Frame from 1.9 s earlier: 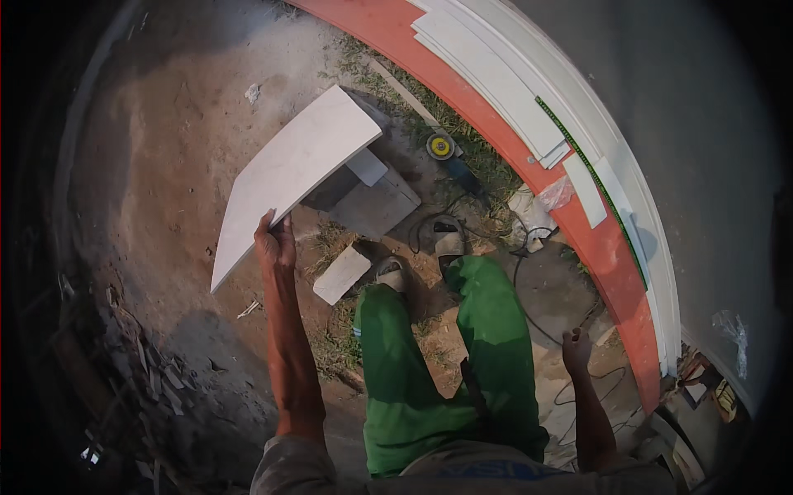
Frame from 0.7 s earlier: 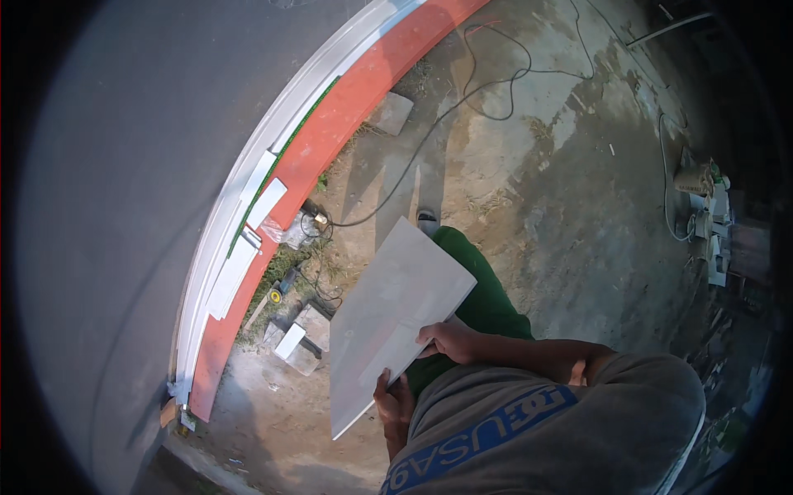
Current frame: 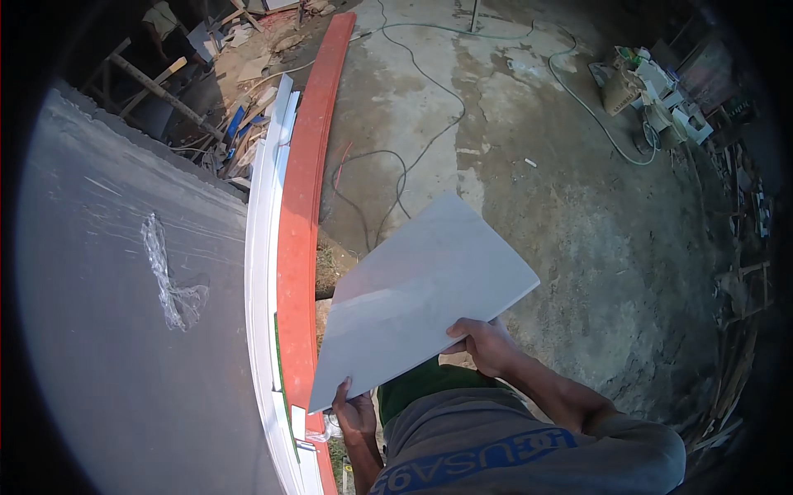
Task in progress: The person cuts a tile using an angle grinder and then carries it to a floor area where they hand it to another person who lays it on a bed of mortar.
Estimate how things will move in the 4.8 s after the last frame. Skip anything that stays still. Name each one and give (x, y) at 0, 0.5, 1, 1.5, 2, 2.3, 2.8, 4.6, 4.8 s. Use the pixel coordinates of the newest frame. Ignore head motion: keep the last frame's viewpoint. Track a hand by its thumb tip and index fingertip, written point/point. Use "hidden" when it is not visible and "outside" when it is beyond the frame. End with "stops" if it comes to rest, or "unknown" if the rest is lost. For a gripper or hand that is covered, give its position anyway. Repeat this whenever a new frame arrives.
large white ceramic tile: (419, 291) (472, 133) (456, 24) outside outside outside outside (161, 36) (152, 41)
left hand: (347, 381)/(340, 365) (397, 152)/(390, 156) (404, 31)/(400, 41) outside outside outside outside (162, 41)/(161, 43) (149, 49)/(150, 52)
right hand: (452, 332)/(445, 313) (516, 141)/(513, 149) (488, 16)/(486, 28) outside outside outside outside (165, 24)/(164, 28) (156, 29)/(156, 33)

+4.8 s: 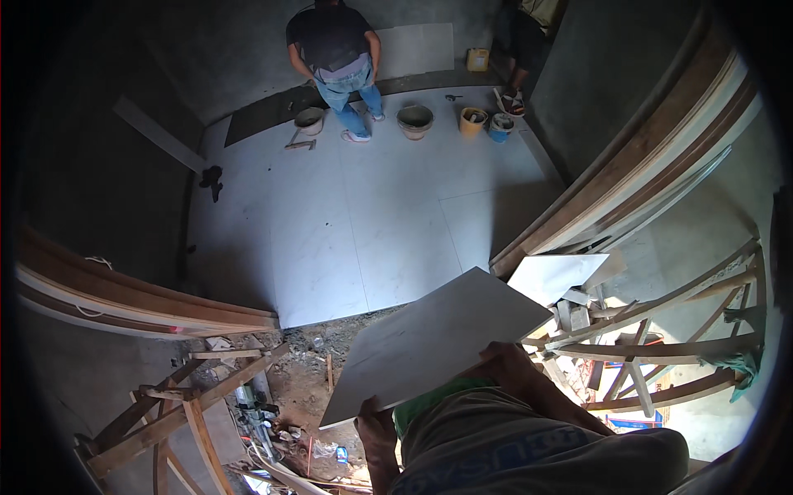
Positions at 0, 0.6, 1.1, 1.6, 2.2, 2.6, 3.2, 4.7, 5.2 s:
large white ceramic tile: (430, 340) (398, 223) (379, 152) (383, 102) (407, 68) (409, 51) (392, 34) (394, 57) (389, 56)
left hand: (367, 395)/(369, 381) (363, 242)/(352, 238) (335, 164)/(330, 158) (338, 100)/(340, 99) (384, 43)/(385, 48) (388, 33)/(389, 39) (372, 16)/(374, 21) (376, 47)/(376, 49) (384, 51)/(385, 55)
right hand: (490, 349)/(474, 340) (442, 211)/(437, 204) (411, 128)/(412, 134) (410, 68)/(406, 76) (436, 50)/(436, 52) (429, 32)/(433, 36) (408, 19)/(413, 21) (409, 37)/(407, 40) (402, 33)/(402, 38)

